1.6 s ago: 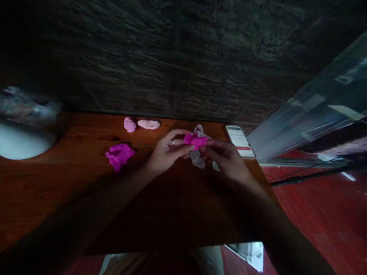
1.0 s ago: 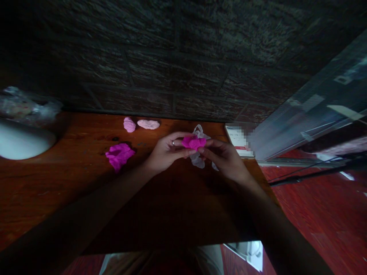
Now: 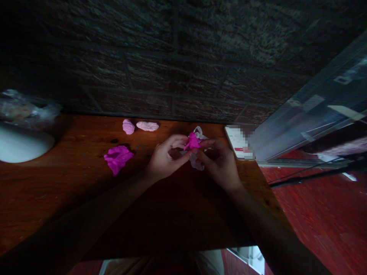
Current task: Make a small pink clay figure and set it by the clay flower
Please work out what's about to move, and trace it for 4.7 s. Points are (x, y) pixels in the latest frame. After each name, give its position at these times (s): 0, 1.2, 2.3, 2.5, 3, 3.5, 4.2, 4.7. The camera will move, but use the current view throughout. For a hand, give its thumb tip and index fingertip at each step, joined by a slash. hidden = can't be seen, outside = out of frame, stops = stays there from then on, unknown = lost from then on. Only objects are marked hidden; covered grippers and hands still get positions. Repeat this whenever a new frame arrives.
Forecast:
left hand: (193, 154)/(190, 142) (191, 148)/(188, 143) (190, 146)/(187, 142) (190, 149)/(188, 144) (194, 151)/(193, 145) (199, 164)/(196, 155) (198, 165)/(195, 159) (192, 156)/(189, 157)
right hand: (194, 151)/(197, 147) (192, 160)/(188, 156) (202, 147)/(199, 146) (204, 143)/(202, 140) (200, 148)/(196, 140) (201, 145)/(201, 138) (199, 148)/(196, 142) (212, 144)/(210, 140)

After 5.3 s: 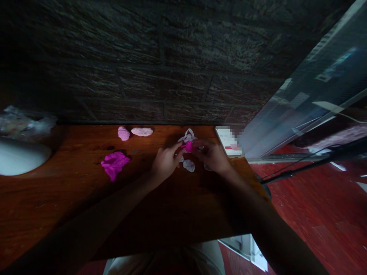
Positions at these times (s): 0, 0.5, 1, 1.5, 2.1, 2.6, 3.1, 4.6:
left hand: (184, 151)/(186, 144) (186, 151)/(190, 145) (187, 153)/(189, 145) (186, 153)/(186, 145) (162, 155)/(159, 157) (164, 160)/(175, 159) (189, 184)/(192, 171) (174, 147)/(176, 146)
right hand: (193, 151)/(190, 146) (194, 151)/(189, 147) (194, 150)/(188, 146) (194, 151)/(188, 146) (190, 172)/(186, 163) (197, 167)/(187, 163) (202, 160)/(201, 158) (187, 151)/(184, 150)

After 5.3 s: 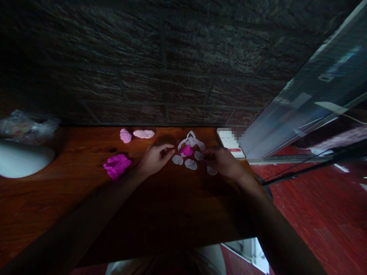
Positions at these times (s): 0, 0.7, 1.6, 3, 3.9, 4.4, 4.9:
left hand: (174, 151)/(175, 148) (163, 140)/(163, 142) (175, 147)/(178, 150) (177, 149)/(179, 149) (178, 149)/(179, 146) stops
right hand: (202, 160)/(199, 159) (205, 149)/(204, 149) (205, 148)/(202, 149) (206, 148)/(202, 146) (203, 148)/(201, 148) (203, 147)/(202, 148) (205, 148)/(202, 145)

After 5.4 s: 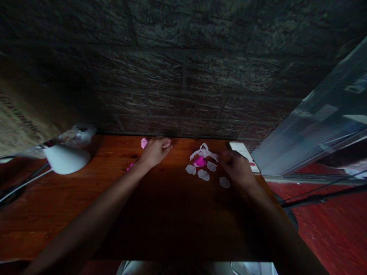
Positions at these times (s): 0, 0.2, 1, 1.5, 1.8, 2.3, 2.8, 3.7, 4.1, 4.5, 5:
light pink clay lump: (162, 145) (163, 145) (179, 181) (180, 188) (180, 189) (182, 181) (173, 191) (157, 162) (164, 170) (164, 178) (167, 173)
light pink clay scrap: hidden hidden hidden hidden hidden hidden (185, 187) (155, 192) stops
left hand: (171, 146)/(172, 145) (165, 147)/(167, 141) (181, 190)/(177, 185) (175, 188)/(176, 194) (183, 190)/(174, 200) (179, 185)/(181, 182) (180, 198)/(168, 205) (160, 150)/(170, 160) (176, 178)/(172, 177) (173, 182)/(161, 189) (169, 177)/(170, 169)
right hand: (218, 158)/(218, 154) (218, 157)/(217, 154) (179, 186)/(175, 182) (175, 195)/(175, 186) (178, 192)/(177, 190) (178, 189)/(180, 174) (180, 200)/(179, 192) (177, 199)/(164, 191) (174, 186)/(166, 168) (171, 181)/(166, 168) (166, 189)/(167, 167)

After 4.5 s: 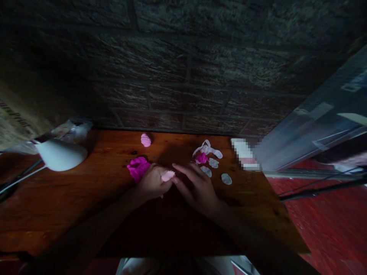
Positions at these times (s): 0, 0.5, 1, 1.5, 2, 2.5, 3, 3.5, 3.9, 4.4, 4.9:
light pink clay lump: (168, 176) (171, 171) (180, 173) (176, 178) (179, 185) (176, 179) (175, 177) (173, 178) (177, 180) (180, 173) (175, 169)
left hand: (177, 179)/(164, 187) (173, 174)/(173, 166) (179, 180)/(176, 177) (179, 182)/(174, 181) (181, 186)/(172, 193) (177, 177)/(170, 188) (178, 171)/(175, 184) (176, 169)/(174, 185) (178, 173)/(176, 175) (183, 179)/(182, 167) (181, 170)/(180, 170)
right hand: (176, 179)/(170, 166) (171, 186)/(171, 165) (180, 179)/(178, 170) (184, 186)/(176, 175) (173, 195)/(179, 192) (174, 184)/(177, 191) (176, 178)/(168, 198) (172, 179)/(165, 197) (175, 183)/(170, 190) (171, 183)/(179, 173) (169, 184)/(168, 185)

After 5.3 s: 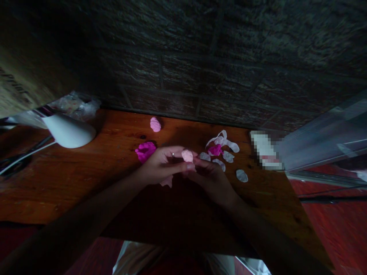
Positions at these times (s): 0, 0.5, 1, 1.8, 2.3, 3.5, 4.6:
light pink clay lump: (188, 158) (181, 148) (169, 134) (164, 176) (167, 146) (190, 171) hidden
left hand: (194, 167)/(197, 158) (185, 143)/(182, 138) (179, 136)/(176, 128) (163, 191)/(169, 181) (176, 159)/(181, 144) (184, 139)/(193, 177) (165, 122)/(174, 146)
right hand: (182, 173)/(179, 166) (180, 167)/(177, 175) (184, 161)/(184, 157) (199, 152)/(191, 159) (180, 187)/(183, 183) (184, 173)/(179, 157) (193, 161)/(178, 175)

